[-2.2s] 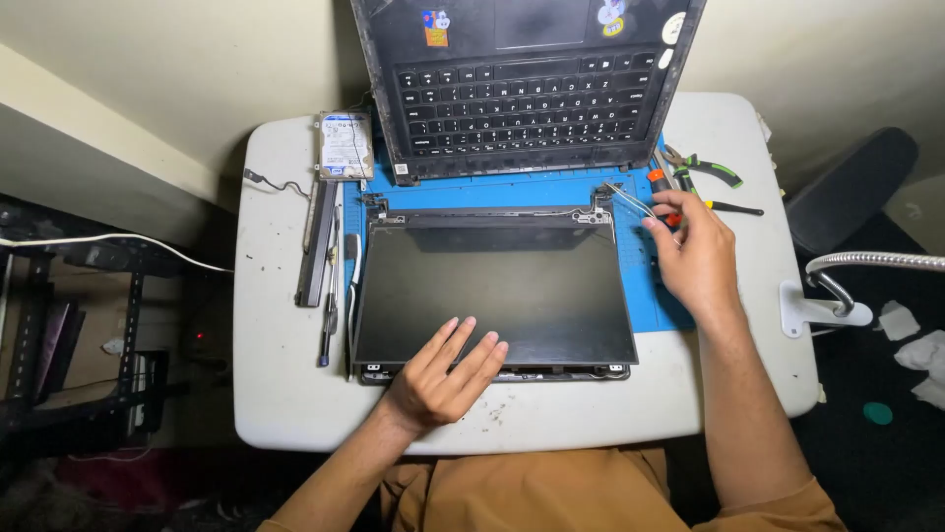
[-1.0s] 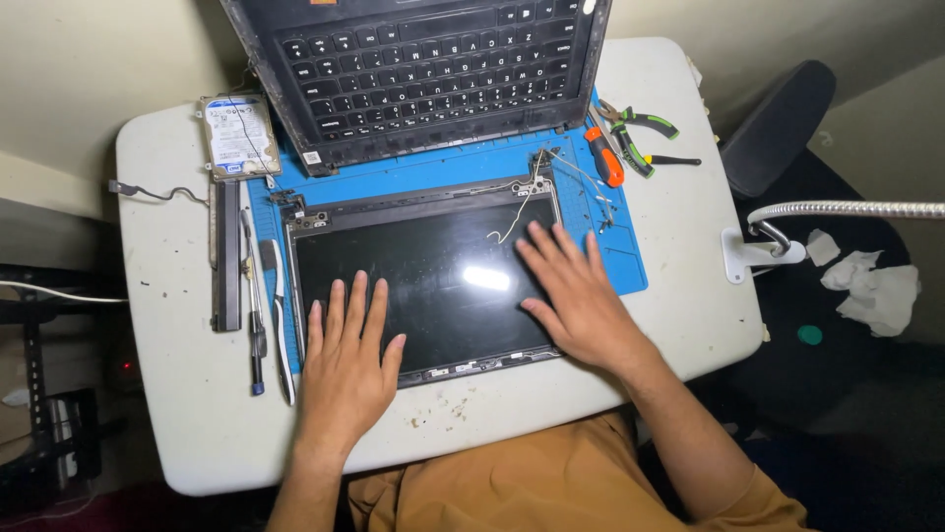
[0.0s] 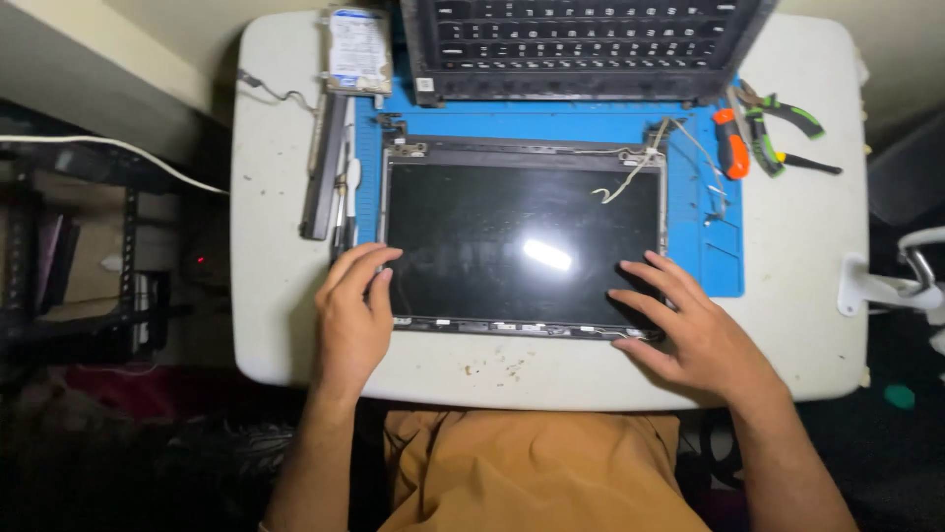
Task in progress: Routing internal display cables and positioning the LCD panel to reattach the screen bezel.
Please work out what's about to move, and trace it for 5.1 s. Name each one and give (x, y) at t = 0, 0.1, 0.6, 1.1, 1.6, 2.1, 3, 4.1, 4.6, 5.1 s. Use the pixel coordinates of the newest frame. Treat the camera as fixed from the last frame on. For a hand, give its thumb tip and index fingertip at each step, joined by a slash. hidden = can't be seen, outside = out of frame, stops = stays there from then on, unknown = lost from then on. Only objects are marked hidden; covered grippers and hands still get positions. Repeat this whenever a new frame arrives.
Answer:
black LCD panel: (523, 244) (523, 240) (531, 227) stops
thin black-handled screwdriver: (343, 199) (343, 199) (343, 199) (343, 199) (331, 201) (334, 226) (371, 239) (448, 209) (491, 219) (489, 222)
left hand: (383, 268)/(399, 252) (384, 275)/(397, 257) (372, 263)/(364, 248) (333, 250)/(331, 237) (330, 270)/(322, 241) (355, 250)/(364, 251) (370, 256)/(359, 254) (427, 240)/(413, 233) (454, 253)/(442, 243) (451, 259)/(441, 248)
right hand: (613, 344)/(611, 298) (619, 338)/(611, 296) (623, 335)/(619, 286) (748, 263)/(763, 245) (693, 266)/(702, 250) (498, 263)/(490, 244) (420, 213)/(419, 192) (791, 265)/(782, 242) (722, 209)/(725, 204) (721, 201)/(727, 205)

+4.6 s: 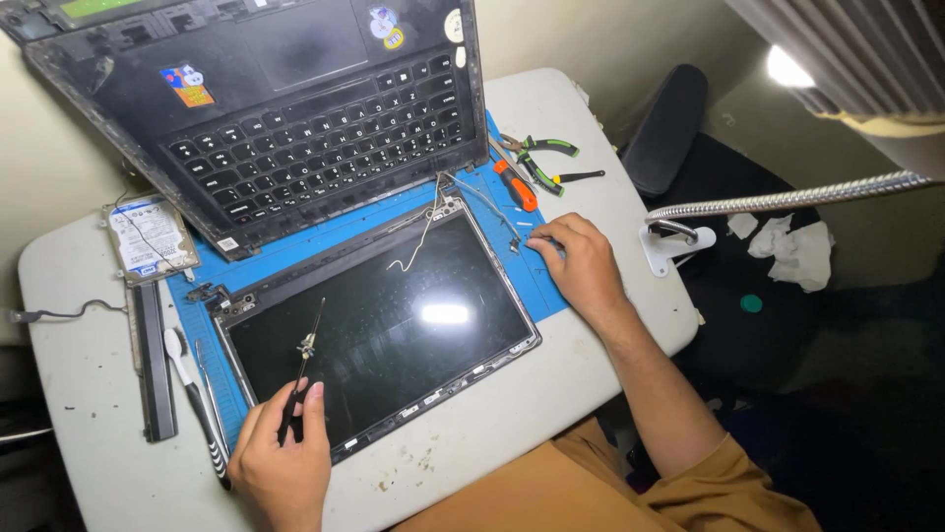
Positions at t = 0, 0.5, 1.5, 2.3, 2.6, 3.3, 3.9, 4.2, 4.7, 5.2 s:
thin black-handled screwdriver: (304, 364) (303, 370) (445, 395) (449, 397) (450, 393) (492, 353) (486, 337) (481, 337) (481, 351) (486, 350)
left hand: (315, 386)/(300, 381) (313, 393)/(299, 388) (404, 421)/(408, 403) (406, 421)/(414, 404) (392, 416)/(418, 405) (467, 376)/(467, 369) (458, 337)/(449, 347) (445, 339)/(435, 354) (441, 352)/(431, 367) (450, 352)/(440, 367)
right hand: (529, 241)/(531, 236) (529, 234)/(534, 234) (512, 364)/(546, 323) (503, 366)/(526, 324) (506, 368)/(522, 323) (512, 345)/(506, 338) (538, 334)/(540, 313) (521, 332)/(541, 307) (516, 348)/(521, 317) (513, 353)/(519, 323)

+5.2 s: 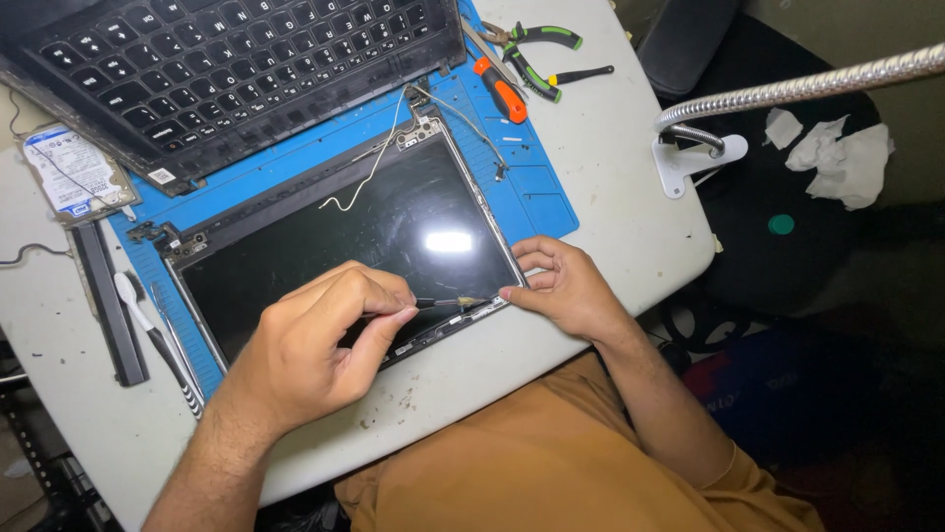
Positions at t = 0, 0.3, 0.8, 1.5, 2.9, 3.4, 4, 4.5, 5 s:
left hand: (403, 307)/(390, 325) (416, 306)/(404, 324) (433, 302)/(414, 320) (436, 300)/(426, 314) (505, 274)/(505, 287) (509, 275)/(500, 302) (481, 273)/(461, 300) (499, 280)/(483, 315) (525, 287)/(516, 303)
right hand: (500, 294)/(509, 259) (500, 295)/(509, 258) (500, 295)/(509, 258) (500, 294)/(508, 255) (514, 278)/(514, 248) (529, 267)/(525, 245) (502, 278)/(503, 243) (503, 275)/(503, 239) (518, 275)/(512, 244)

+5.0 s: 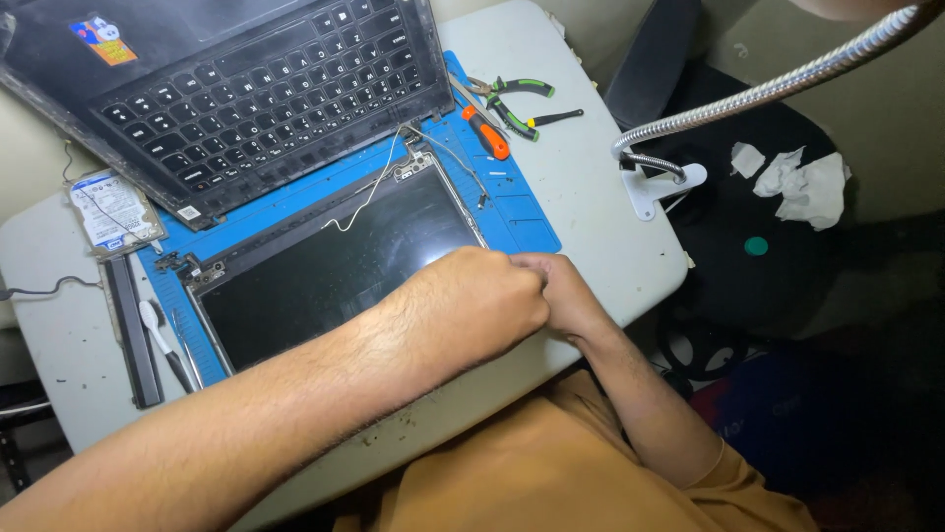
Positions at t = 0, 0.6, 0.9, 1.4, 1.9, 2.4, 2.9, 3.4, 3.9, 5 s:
thin black-handled screwdriver: hidden hidden hidden (466, 299) (321, 361) (312, 379) (346, 364) (428, 359) (431, 356) (410, 339)
left hand: (509, 293)/(502, 309) (492, 289)/(485, 314) (498, 287)/(492, 317) (428, 291)/(424, 308) (287, 395)/(278, 391) (281, 415)/(272, 409) (317, 395)/(309, 388) (389, 391)/(380, 385) (395, 389)/(382, 383) (383, 368)/(379, 361)
right hand: (510, 298)/(503, 269) (509, 295)/(508, 272) (508, 294)/(506, 267) (502, 292)/(503, 260) (504, 210)/(507, 199) (501, 183)/(500, 183) (505, 234)/(503, 220) (517, 284)/(526, 283) (512, 295)/(504, 291) (467, 316)/(459, 272)

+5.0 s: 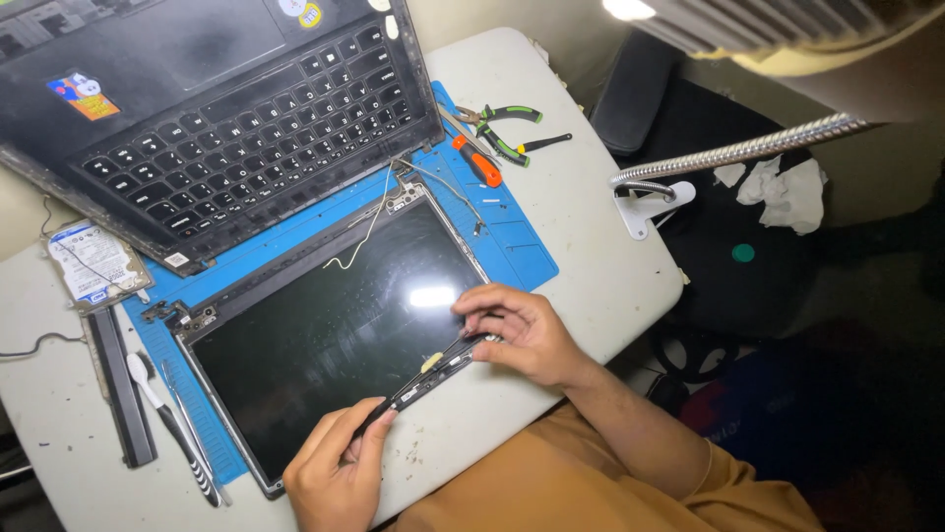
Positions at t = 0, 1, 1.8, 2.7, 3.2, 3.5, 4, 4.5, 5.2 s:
thin black-handled screwdriver: (412, 380) (390, 379) (384, 380) (241, 477) outside outside outside (239, 526) hidden
left hand: (387, 412)/(382, 405) (366, 414)/(362, 405) (364, 417)/(357, 407) (203, 526)/(202, 517) outside outside outside outside (226, 522)/outside
right hand: (470, 355)/(459, 309) (503, 243)/(513, 200) (502, 245)/(512, 205) (447, 316)/(445, 284) (360, 428)/(303, 439) (347, 439)/(303, 441) (351, 435)/(304, 440) (360, 422)/(305, 440) (340, 445)/(316, 435)

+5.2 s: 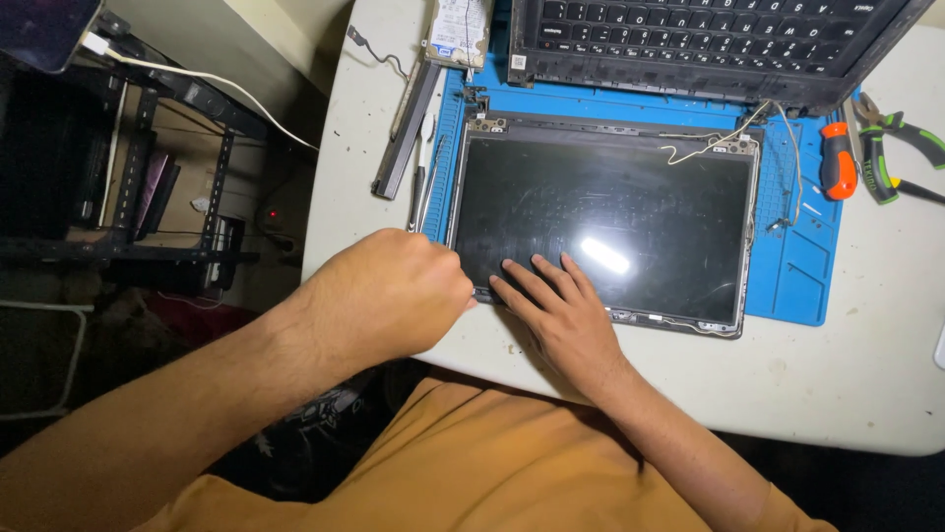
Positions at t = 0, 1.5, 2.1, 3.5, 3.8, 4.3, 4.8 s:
thin black-handled screwdriver: hidden hidden hidden (492, 257) (491, 258) (518, 263) (617, 301)
left hand: (433, 283)/(429, 303) (446, 266)/(452, 277) (433, 276)/(424, 302) (456, 263)/(444, 257) (456, 265)/(445, 259) (470, 268)/(469, 270) (551, 304)/(549, 302)
right hand: (508, 303)/(497, 280) (510, 304)/(498, 281) (508, 303)/(497, 279) (820, 224)/(828, 219) (814, 219)/(811, 216) (839, 235)/(828, 238) (731, 279)/(727, 296)

